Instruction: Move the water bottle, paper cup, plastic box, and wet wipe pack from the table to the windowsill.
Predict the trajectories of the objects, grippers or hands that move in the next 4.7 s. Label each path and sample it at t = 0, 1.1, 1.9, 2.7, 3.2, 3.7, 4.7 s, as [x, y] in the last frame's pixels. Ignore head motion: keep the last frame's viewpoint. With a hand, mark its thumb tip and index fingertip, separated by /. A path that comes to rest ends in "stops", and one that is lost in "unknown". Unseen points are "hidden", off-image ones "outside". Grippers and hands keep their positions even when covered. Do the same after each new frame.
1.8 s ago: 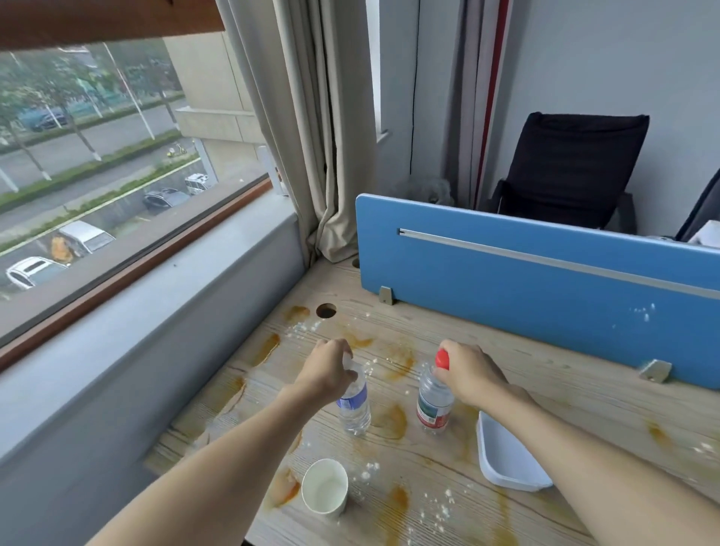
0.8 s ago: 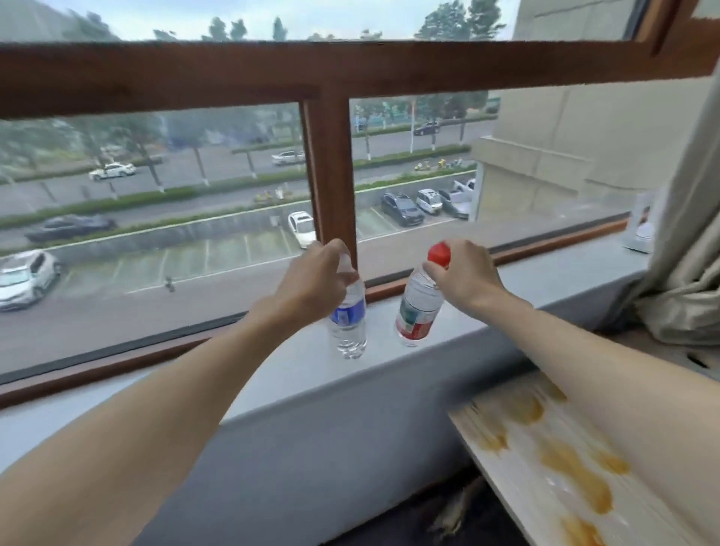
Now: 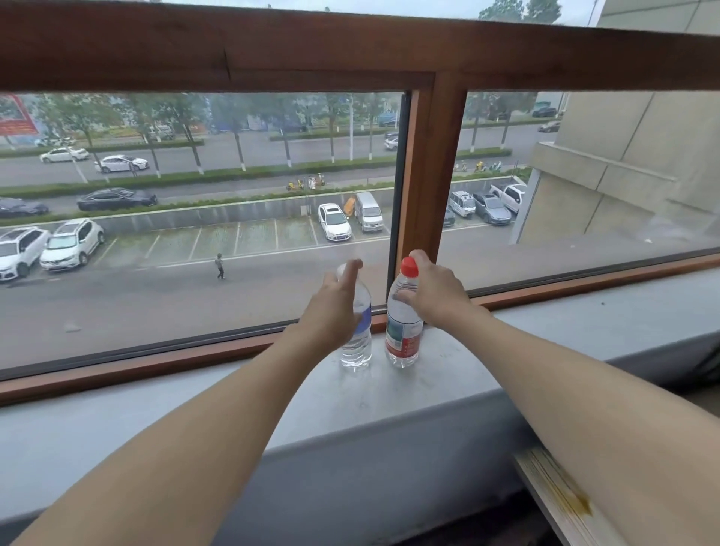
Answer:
paper cup: outside outside outside outside outside outside [358, 373]
translucent white plastic box: outside outside outside outside outside outside [435, 372]
left hand: [358, 317]/[362, 269] [352, 301]/[350, 245] [641, 516]/[642, 516] outside outside outside [366, 390]/[340, 359]
right hand: [393, 295]/[408, 262] [413, 284]/[426, 237] outside outside outside outside [432, 403]/[418, 389]

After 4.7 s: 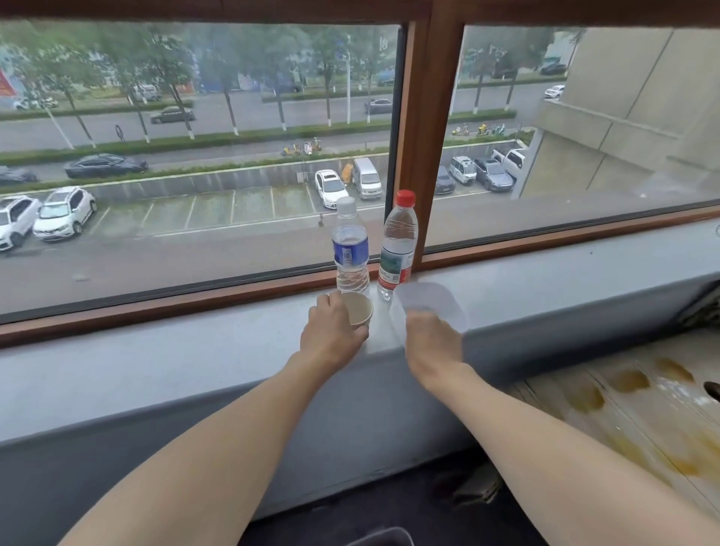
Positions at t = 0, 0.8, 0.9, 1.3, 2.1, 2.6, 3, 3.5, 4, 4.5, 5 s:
blue and white wet wipe pack: hidden hidden hidden hidden hidden hidden hidden outside [706, 439] [525, 361] [501, 301]
left hand: [363, 324]/[339, 299] [369, 307]/[345, 278] [397, 311]/[390, 293] [702, 427]/[706, 430] unknown
right hand: [424, 335]/[412, 324] [426, 335]/[423, 320] [448, 343]/[443, 329] outside unknown

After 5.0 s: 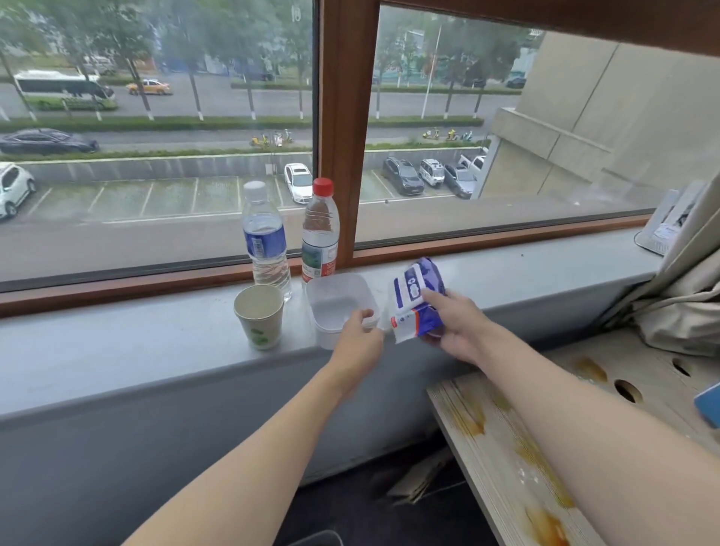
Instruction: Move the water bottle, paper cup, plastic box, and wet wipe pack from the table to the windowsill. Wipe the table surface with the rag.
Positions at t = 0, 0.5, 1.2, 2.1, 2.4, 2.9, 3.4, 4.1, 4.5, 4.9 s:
left hand: [376, 331]/[375, 314] [392, 345]/[407, 338] outside unknown
right hand: [419, 297]/[418, 297] [440, 344]/[438, 340] outside unknown

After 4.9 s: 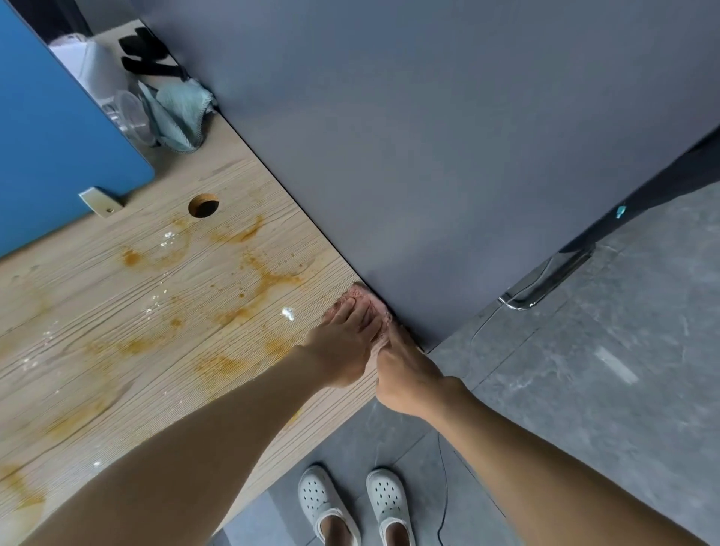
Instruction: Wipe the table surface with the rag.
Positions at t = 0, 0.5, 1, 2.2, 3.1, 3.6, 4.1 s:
pink rag: [360, 306] [356, 292] [349, 285] [319, 278] [304, 267] [307, 258] [302, 245]
left hand: [370, 340]/[377, 310] [362, 325]/[373, 293] [354, 317]/[365, 287] [324, 306]/[333, 278] [299, 298]/[317, 266] [306, 286]/[320, 256] [301, 273]/[317, 244]
right hand: [384, 367]/[383, 330] [382, 372]/[377, 323] [377, 363]/[375, 316] [357, 340]/[359, 291] [353, 322]/[346, 285] [341, 311]/[343, 296] [328, 304]/[333, 267]

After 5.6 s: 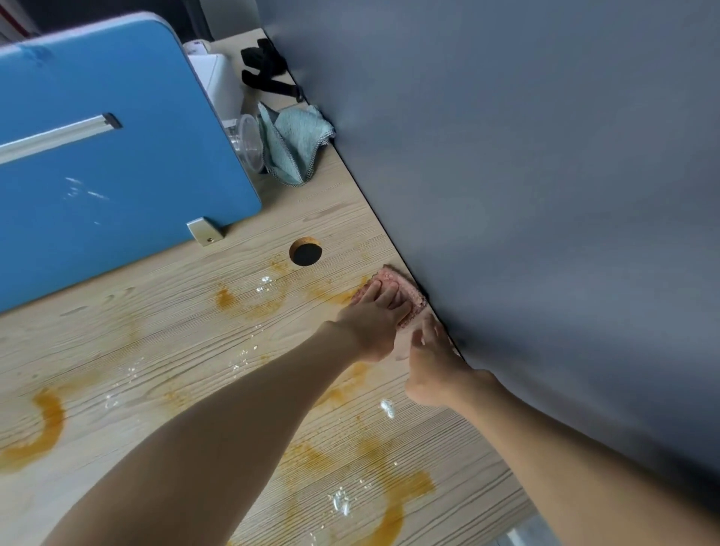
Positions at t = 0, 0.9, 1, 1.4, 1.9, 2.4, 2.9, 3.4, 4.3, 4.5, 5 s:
pink rag: [391, 293] [385, 267] [385, 265] [375, 264] [376, 246] [370, 235] [365, 230] [361, 219] [347, 235] [343, 263] [345, 279]
left hand: [387, 324]/[409, 293] [411, 305]/[400, 281] [405, 299]/[398, 277] [395, 292]/[396, 271] [401, 268]/[397, 255] [395, 252]/[390, 242] [391, 245]/[384, 238] [382, 235]/[378, 225] [364, 254]/[363, 237] [354, 293]/[359, 267] [354, 309]/[361, 282]
right hand: [421, 370]/[423, 321] [402, 351]/[410, 302] [406, 351]/[410, 306] [400, 331]/[400, 281] [397, 329]/[400, 285] [396, 311]/[400, 271] [392, 311]/[399, 276] [390, 316]/[399, 272] [389, 315]/[399, 273] [398, 313]/[396, 272] [430, 339]/[411, 306]

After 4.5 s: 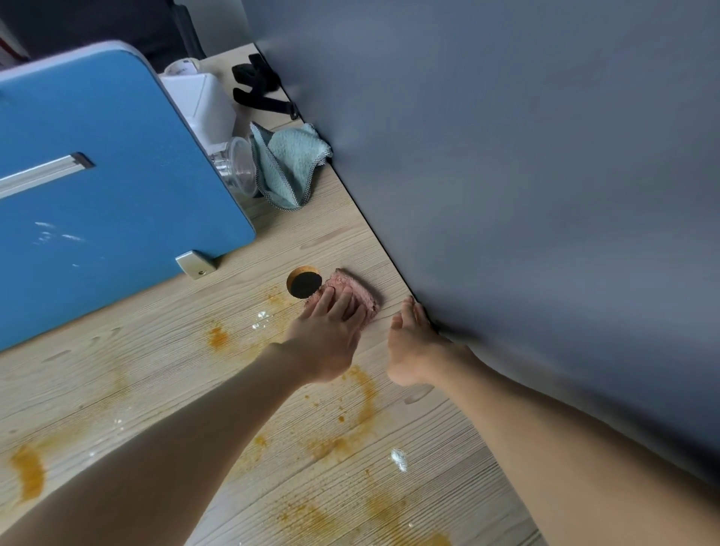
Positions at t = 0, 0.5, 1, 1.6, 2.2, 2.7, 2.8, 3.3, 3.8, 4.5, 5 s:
pink rag: [345, 296] [348, 313] [355, 322] [364, 333] [373, 337] [381, 358] [376, 379] [383, 399] [390, 410] [409, 409] [412, 435]
left hand: [359, 330]/[362, 298] [359, 347]/[365, 315] [366, 357]/[369, 326] [378, 367]/[384, 334] [381, 371]/[390, 335] [390, 399]/[404, 360] [384, 423]/[402, 384] [389, 446]/[407, 403] [400, 460]/[414, 416] [418, 460]/[435, 416] [419, 489]/[437, 442]
right hand: [407, 351]/[403, 303] [443, 381]/[421, 341] [448, 382]/[421, 338] [470, 425]/[433, 379] [482, 463]/[454, 426] [486, 464]/[449, 416] [494, 471]/[459, 429] [496, 484]/[459, 434] [504, 509]/[466, 449] [521, 533]/[476, 475] outside/[478, 500]

